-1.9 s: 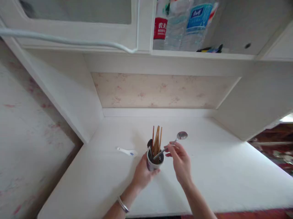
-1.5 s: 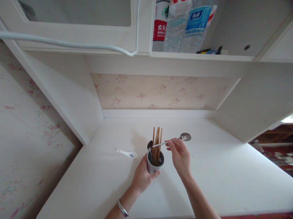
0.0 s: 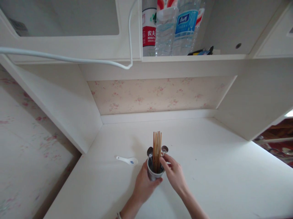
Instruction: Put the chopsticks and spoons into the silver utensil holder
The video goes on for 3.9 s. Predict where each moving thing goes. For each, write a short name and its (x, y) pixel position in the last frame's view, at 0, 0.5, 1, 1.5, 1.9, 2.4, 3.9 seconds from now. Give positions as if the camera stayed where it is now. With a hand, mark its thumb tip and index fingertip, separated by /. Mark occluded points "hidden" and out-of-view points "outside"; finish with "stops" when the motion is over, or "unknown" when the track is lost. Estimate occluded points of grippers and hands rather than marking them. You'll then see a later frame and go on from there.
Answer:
silver perforated utensil holder: hidden (157, 171) (160, 169) (160, 170) (160, 170) (162, 171) (162, 166)
bunch of wooden chopsticks: (157, 149) (157, 149) (157, 149) (157, 149) (157, 149) (157, 149) (166, 143)
long metal spoon: (163, 152) (164, 153) (164, 153) (164, 153) (164, 153) (164, 153) (171, 150)
long metal spoon: (150, 154) (150, 154) (150, 154) (150, 154) (150, 154) (150, 154) (157, 150)
white ceramic soup spoon: (128, 161) (128, 161) (133, 162) (141, 145) (156, 156) (159, 163) (162, 160)
right hand: (161, 160)/(159, 155) (154, 176)/(158, 158) (155, 177)/(158, 158) (155, 177)/(159, 158) (155, 177)/(159, 158) (155, 177)/(158, 158) (159, 172)/(163, 156)

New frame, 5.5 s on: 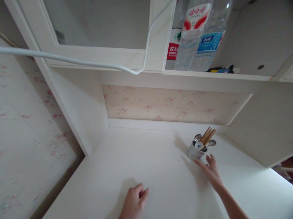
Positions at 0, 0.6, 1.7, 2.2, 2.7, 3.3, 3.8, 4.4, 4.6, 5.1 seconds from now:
silver perforated utensil holder: (196, 152) (196, 152) (196, 152) (196, 152) (197, 151) outside outside outside outside outside
bunch of wooden chopsticks: (207, 137) (207, 137) (207, 137) (207, 137) (208, 137) (150, 174) (141, 182) stops
long metal spoon: (210, 144) (210, 144) (210, 144) (210, 144) (211, 145) (158, 180) (150, 186) (150, 186) (150, 187) (148, 186)
long metal spoon: (197, 139) (197, 139) (197, 139) (197, 139) (198, 139) (144, 182) (136, 192) stops
white ceramic soup spoon: (199, 146) (199, 146) (199, 146) (199, 146) (199, 146) (153, 193) (145, 199) stops
left hand: (149, 188)/(142, 199) (149, 189)/(142, 199) (149, 190)/(142, 201) (149, 190)/(141, 200) (147, 189)/(140, 199) (139, 165)/(145, 159) (135, 164)/(140, 158) (137, 166)/(142, 162) stops

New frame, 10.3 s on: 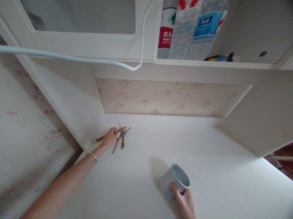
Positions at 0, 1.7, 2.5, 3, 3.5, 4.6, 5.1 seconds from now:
silver perforated utensil holder: (174, 182) (136, 123) stops
right hand: (172, 183)/(175, 177) (152, 152)/(151, 152) (154, 182)/(156, 194) (153, 185)/(155, 194) stops

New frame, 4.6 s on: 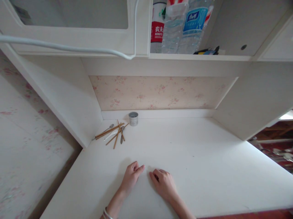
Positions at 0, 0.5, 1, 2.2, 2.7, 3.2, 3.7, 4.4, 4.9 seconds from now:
left hand: (144, 166)/(136, 172) (144, 166)/(136, 172) (144, 166)/(136, 172) (144, 166)/(137, 172) (145, 166)/(137, 172) (145, 166)/(137, 172) (145, 166)/(137, 172) (126, 133)/(124, 133) (123, 131)/(120, 127)

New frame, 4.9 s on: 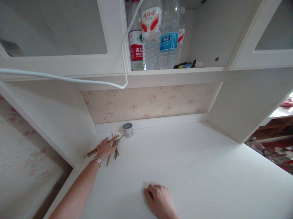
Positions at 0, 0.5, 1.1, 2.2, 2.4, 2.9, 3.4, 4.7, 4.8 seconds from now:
silver perforated utensil holder: (128, 130) (128, 130) (128, 130) (128, 130) (128, 130) (128, 130) (128, 131) (143, 165) (143, 167)
bunch of wooden chopsticks: (108, 146) (108, 146) (108, 146) (103, 172) (102, 173) (100, 177) stops
long metal spoon: (116, 147) (116, 146) (117, 147) (111, 174) (111, 174) (108, 176) stops
left hand: (117, 144)/(114, 140) (117, 143)/(113, 139) (116, 144)/(113, 139) (111, 176)/(109, 167) (110, 178)/(107, 169) (115, 213)/(119, 207) (115, 218)/(121, 217) unknown
right hand: (147, 188)/(149, 196) (147, 187)/(149, 195) (147, 186)/(149, 195) (147, 191)/(150, 200) (147, 190)/(150, 200) (134, 157)/(134, 154) (126, 138)/(129, 128) (148, 170)/(148, 167) (148, 173)/(146, 170)

